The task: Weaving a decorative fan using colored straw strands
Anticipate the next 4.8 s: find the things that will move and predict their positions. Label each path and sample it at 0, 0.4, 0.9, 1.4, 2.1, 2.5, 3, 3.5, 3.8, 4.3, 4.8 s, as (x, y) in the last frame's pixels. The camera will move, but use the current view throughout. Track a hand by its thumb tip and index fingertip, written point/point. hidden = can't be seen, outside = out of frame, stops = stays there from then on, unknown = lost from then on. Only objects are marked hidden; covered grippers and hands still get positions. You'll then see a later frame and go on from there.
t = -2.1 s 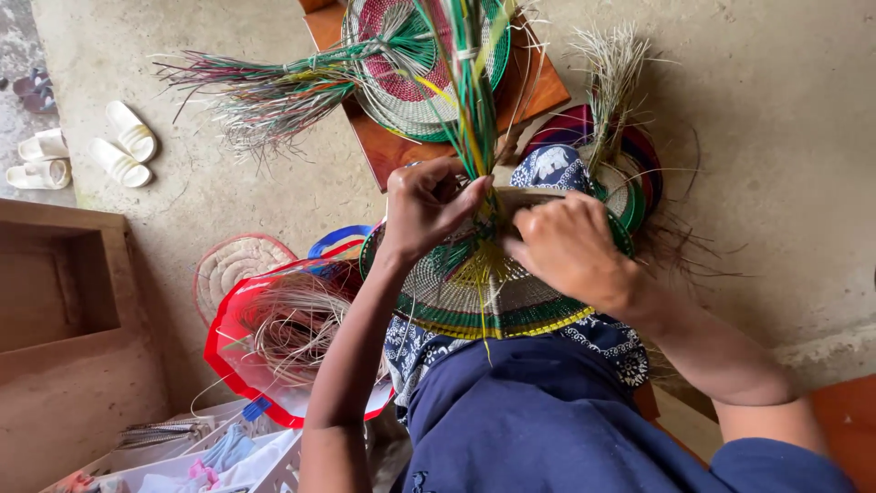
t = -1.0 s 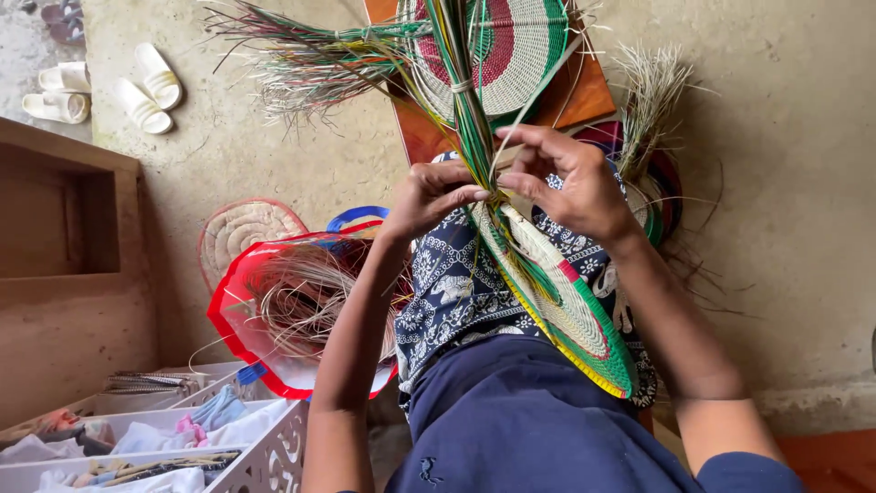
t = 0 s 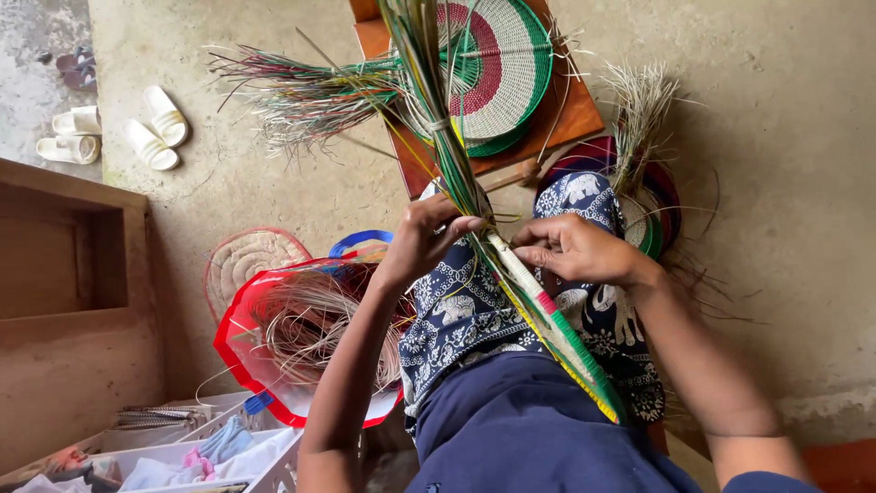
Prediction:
woven straw fan with green and yellow rim: (513, 267) (519, 268) (462, 242) (488, 261) (503, 256) (508, 256) (505, 256) (517, 259) (509, 257) stops
left hand: (471, 222)/(462, 231) (476, 221)/(474, 226) (433, 185)/(422, 203) (478, 202)/(468, 202) (500, 202)/(504, 193) (510, 207)/(518, 189) (512, 202)/(513, 195) (524, 209)/(509, 211) (517, 194)/(497, 210) (518, 194)/(496, 208) (521, 203)/(503, 210)
right hand: (525, 248)/(512, 253) (507, 208)/(493, 228) (495, 179)/(476, 162) (473, 228)/(497, 211) (519, 142)/(522, 112) (523, 182)/(522, 182) (530, 205)/(548, 190) (550, 185)/(528, 171) (560, 155)/(554, 140) (533, 233)/(542, 235) (556, 222)/(550, 230)

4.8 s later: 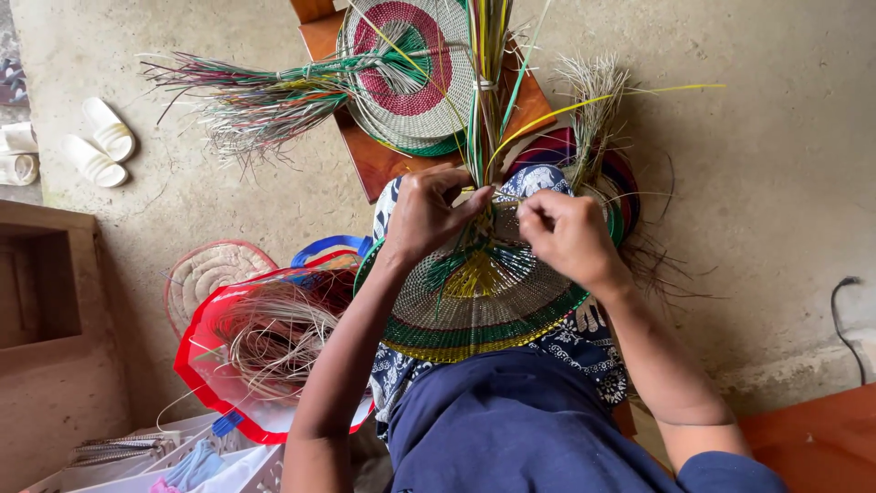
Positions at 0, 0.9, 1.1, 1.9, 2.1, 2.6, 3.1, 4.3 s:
woven straw fan with green and yellow rim: (479, 249) (488, 258) (488, 255) (496, 254) (481, 265) (469, 263) (463, 267) (417, 270)
left hand: (488, 194)/(470, 202) (504, 204)/(480, 208) (499, 201)/(474, 208) (471, 186)/(463, 202) (448, 196)/(428, 211) (439, 220)/(414, 237) (421, 221)/(408, 249) (379, 217)/(354, 245)
right hand: (523, 213)/(518, 221) (536, 137)/(517, 113) (507, 156)/(490, 142) (488, 218)/(486, 228) (456, 250)/(448, 228) (441, 208)/(444, 216) (396, 190)/(391, 164) (417, 205)/(424, 222)

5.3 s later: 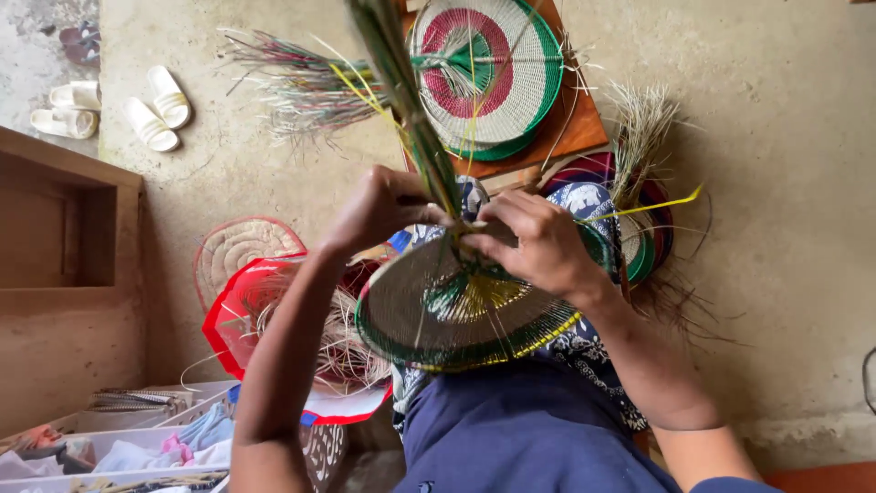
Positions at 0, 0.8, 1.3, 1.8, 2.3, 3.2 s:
woven straw fan with green and yellow rim: (469, 274) (498, 262) (491, 263) (494, 264) (492, 261) (504, 270)
left hand: (459, 221)/(430, 224) (493, 215)/(494, 196) (484, 201)/(482, 199) (490, 206)/(483, 212) (483, 198)/(480, 205) (510, 217)/(490, 204)
right hand: (469, 233)/(481, 218) (480, 170)/(470, 166) (488, 251)/(495, 241) (513, 164)/(498, 152) (517, 189)/(514, 185) (534, 187)/(527, 204)

